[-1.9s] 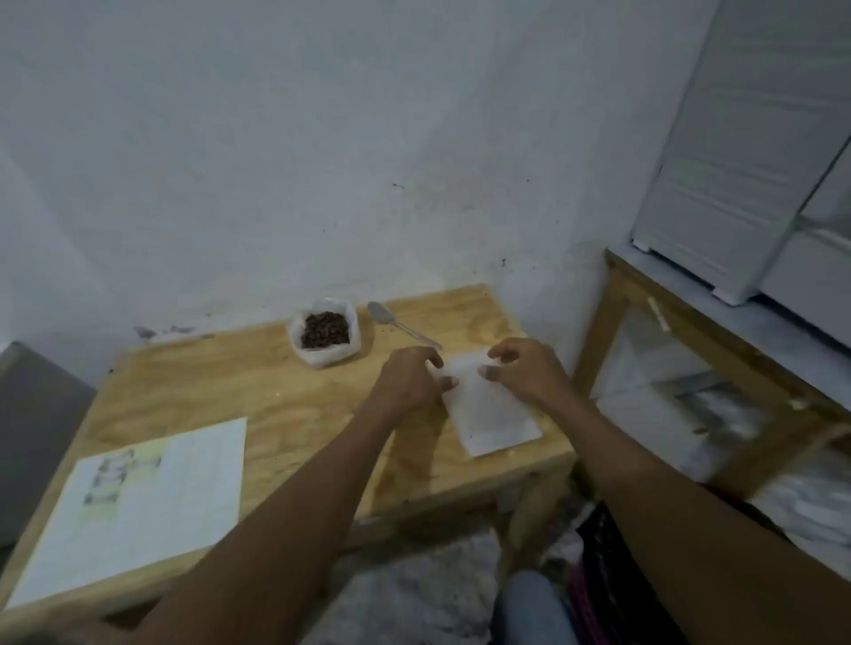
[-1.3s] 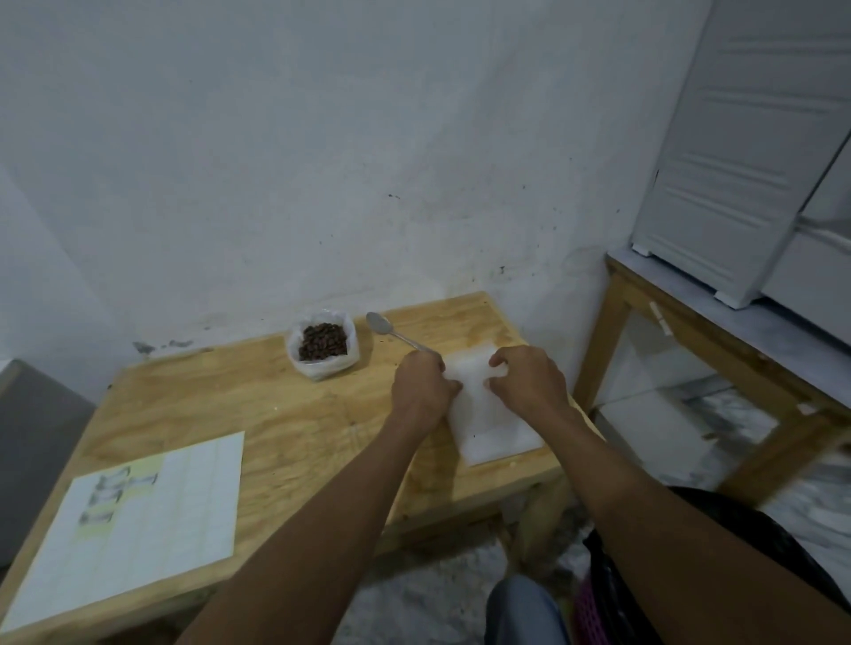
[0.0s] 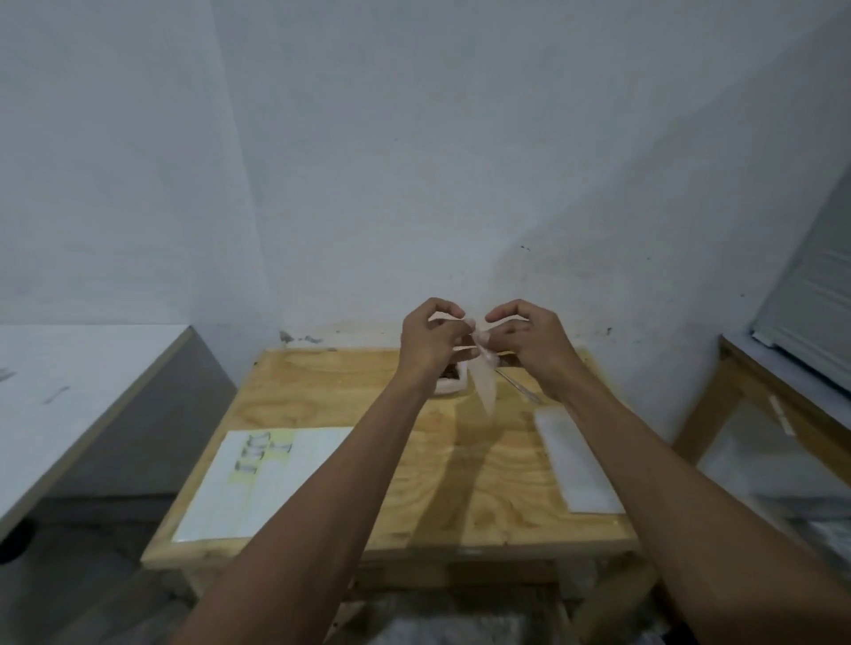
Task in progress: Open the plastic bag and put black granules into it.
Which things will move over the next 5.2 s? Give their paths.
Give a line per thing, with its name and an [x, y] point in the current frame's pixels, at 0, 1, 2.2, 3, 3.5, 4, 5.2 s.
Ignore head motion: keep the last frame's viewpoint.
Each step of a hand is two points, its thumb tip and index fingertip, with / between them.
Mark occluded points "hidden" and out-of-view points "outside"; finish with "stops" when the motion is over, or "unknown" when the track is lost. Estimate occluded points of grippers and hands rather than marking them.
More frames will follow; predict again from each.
clear plastic zip bag: [483, 375] [469, 361] [439, 354] [402, 377] [410, 375] [405, 374] [401, 375]
metal spoon: [515, 386] hidden hidden [496, 369] [500, 367] [492, 353] [452, 360]
left hand: [471, 327]/[462, 323] [447, 347]/[456, 329] [477, 362]/[437, 314] [439, 369]/[404, 331] [446, 373]/[411, 339] [440, 372]/[406, 337] [434, 384]/[401, 346]
right hand: [480, 339]/[489, 326] [481, 344]/[468, 332] [472, 342]/[457, 331] [506, 377]/[510, 370] [518, 370]/[505, 368] [510, 357]/[503, 354] [464, 358]/[470, 365]

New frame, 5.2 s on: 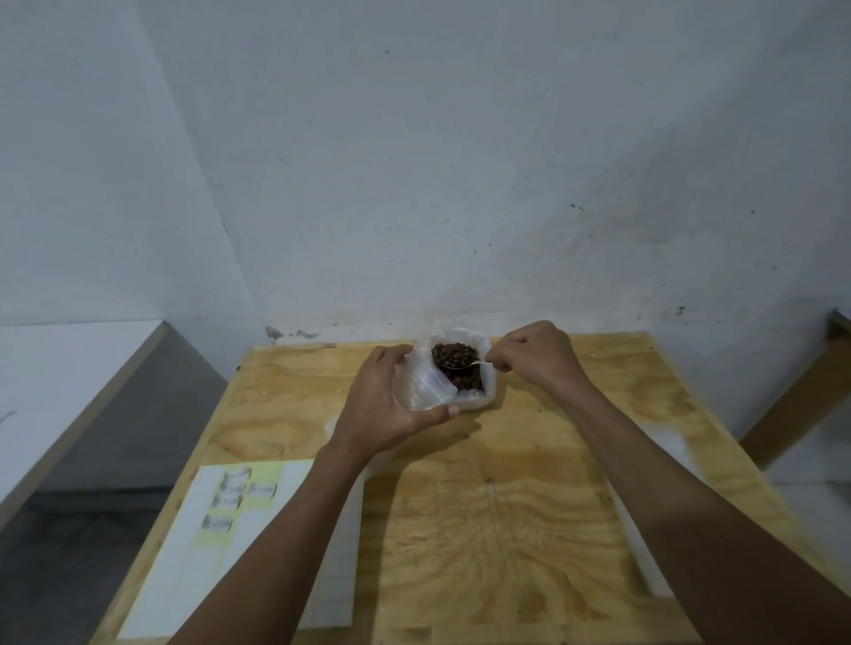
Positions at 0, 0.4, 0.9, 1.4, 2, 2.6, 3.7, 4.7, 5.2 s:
clear plastic zip bag: [412, 391] [415, 385] [417, 388] [424, 387] [419, 380] [417, 377] [413, 383] [411, 371] [398, 375]
metal spoon: [479, 362] [470, 359] [490, 349] [478, 373] [478, 356] [491, 352] [477, 362] [484, 347] [469, 367]
left hand: [457, 407]/[412, 349] [459, 393]/[408, 340] [463, 396]/[413, 342] [469, 397]/[424, 341] [462, 394]/[412, 337] [459, 390]/[408, 331] [457, 398]/[413, 343] [452, 381]/[400, 325] [438, 354]/[378, 307]
right hand: [495, 362]/[502, 369] [486, 357]/[481, 358] [514, 353]/[503, 352] [492, 372]/[490, 379] [497, 354]/[491, 360] [518, 354]/[507, 355] [496, 366]/[498, 371] [510, 349]/[500, 352] [490, 368]/[476, 369]

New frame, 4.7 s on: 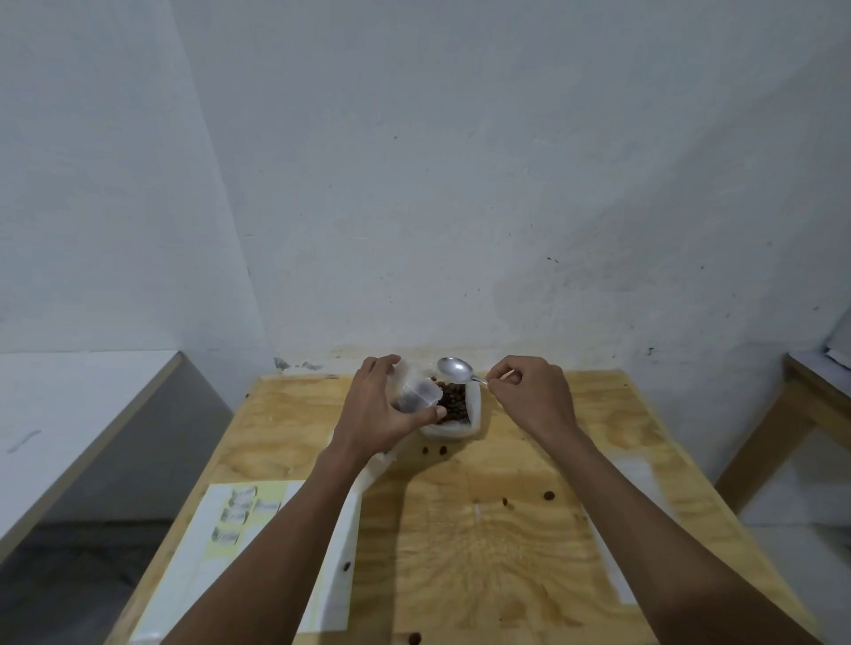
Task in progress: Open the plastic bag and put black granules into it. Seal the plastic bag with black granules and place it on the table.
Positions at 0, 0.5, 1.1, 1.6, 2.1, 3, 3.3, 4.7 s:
clear plastic zip bag: [407, 398] [395, 400] [404, 384] [437, 381] [444, 376] [442, 399] [446, 487] [448, 553]
metal spoon: [472, 378] [459, 397] [489, 419] stops
left hand: [443, 407]/[398, 357] [432, 382]/[380, 341] [445, 373]/[387, 329] [419, 320]/[412, 298] [434, 310]/[433, 295] [411, 328]/[427, 311] [414, 425]/[422, 408] [596, 467]/[582, 449]
right hand: [495, 380]/[486, 383] [478, 398]/[465, 399] [426, 357]/[436, 350] [457, 312]/[458, 312] [461, 308]/[460, 301] [480, 329]/[465, 313] [455, 419]/[449, 403] [637, 476]/[644, 459]

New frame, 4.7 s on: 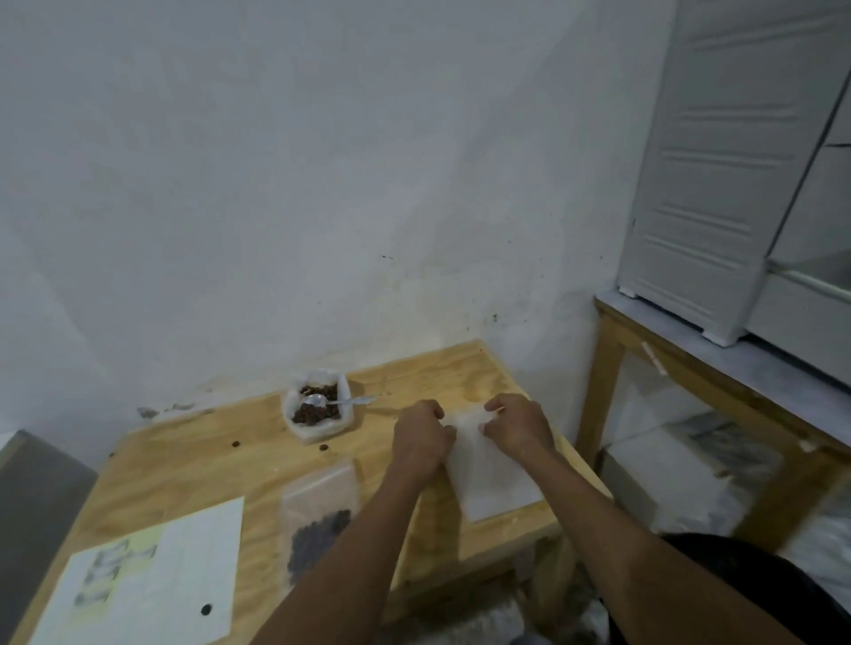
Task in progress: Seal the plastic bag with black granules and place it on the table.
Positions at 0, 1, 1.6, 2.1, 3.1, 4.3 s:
clear plastic zip bag: [493, 465] [396, 407] [291, 426] [291, 399] [294, 411] [251, 418]
left hand: [449, 423]/[439, 412] [359, 351]/[340, 340] [273, 365]/[252, 366] [255, 391]/[264, 377] [262, 408]/[269, 380] [288, 414]/[240, 366]
right hand: [483, 421]/[489, 406] [401, 324]/[411, 332] [295, 387]/[294, 364] [289, 384]/[283, 373] [305, 379]/[283, 367] [303, 366]/[295, 365]

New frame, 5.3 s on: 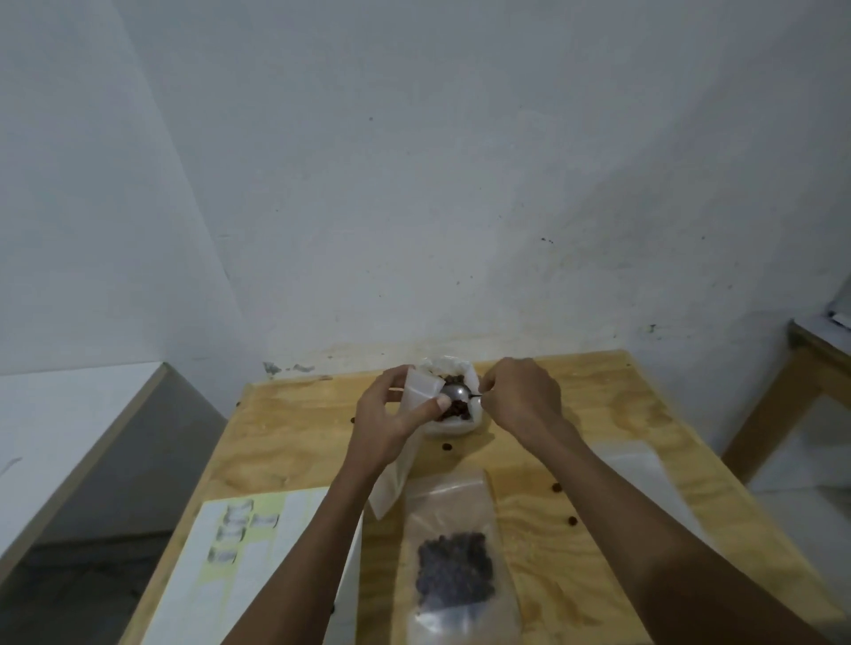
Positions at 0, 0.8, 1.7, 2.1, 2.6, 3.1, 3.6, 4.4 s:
clear plastic zip bag: [406, 436] [411, 415] [409, 396] [415, 413] [410, 405] [410, 397] [408, 393] [410, 414]
left hand: [443, 397]/[422, 370] [454, 427]/[413, 370] [454, 393]/[406, 346] [459, 387]/[420, 351] [450, 407]/[409, 358] [450, 409]/[404, 357] [448, 404]/[401, 352] [450, 398]/[413, 361]
right hand: [491, 391]/[487, 393] [498, 390]/[507, 387] [502, 382]/[489, 382] [466, 395]/[473, 415] [485, 390]/[496, 390] [481, 373]/[478, 381] [506, 379]/[492, 381] [472, 400]/[481, 410]

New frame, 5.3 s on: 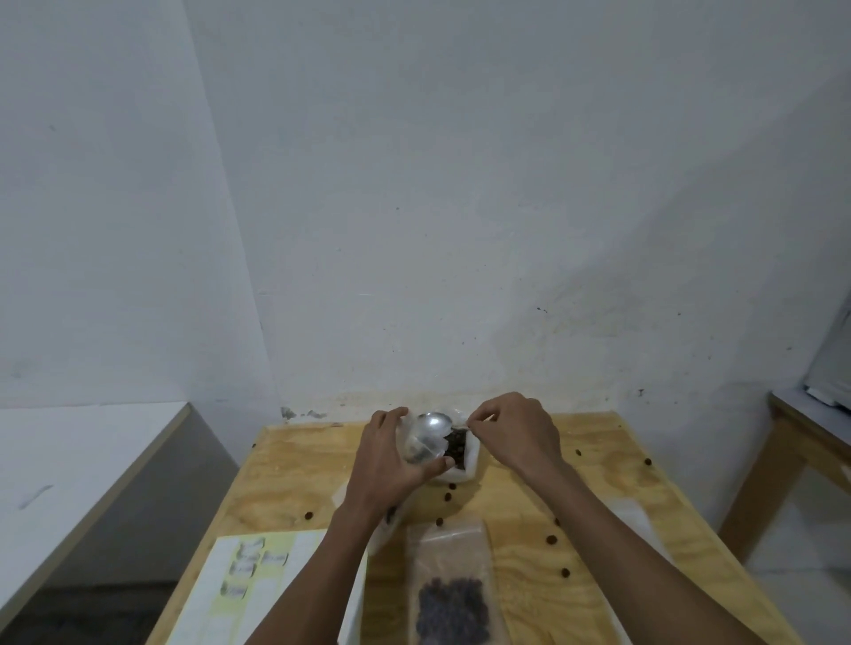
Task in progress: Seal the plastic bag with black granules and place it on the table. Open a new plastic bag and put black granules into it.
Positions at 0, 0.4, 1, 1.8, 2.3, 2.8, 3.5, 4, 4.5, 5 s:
clear plastic zip bag: [411, 450] [407, 450] [392, 447] [426, 493] [442, 465] [428, 471] [429, 478] [456, 600] [458, 615] [458, 615]
metal spoon: [452, 426] [484, 432] [475, 471] stops
left hand: [453, 456]/[408, 411] [446, 454]/[401, 406] [436, 435]/[383, 392] [426, 398]/[367, 363] [404, 398]/[410, 392] [425, 403]/[417, 402] [405, 410]/[417, 396] [408, 517]/[418, 511] [466, 499]/[462, 493] [592, 525]/[576, 509]
right hand: [481, 420]/[469, 424] [515, 433]/[502, 439] [437, 402]/[431, 404] [427, 438]/[432, 424] [451, 391]/[438, 382] [434, 399]/[431, 393] [460, 414]/[445, 400] [461, 523]/[453, 499] [511, 486]/[511, 488] [643, 532]/[650, 507]

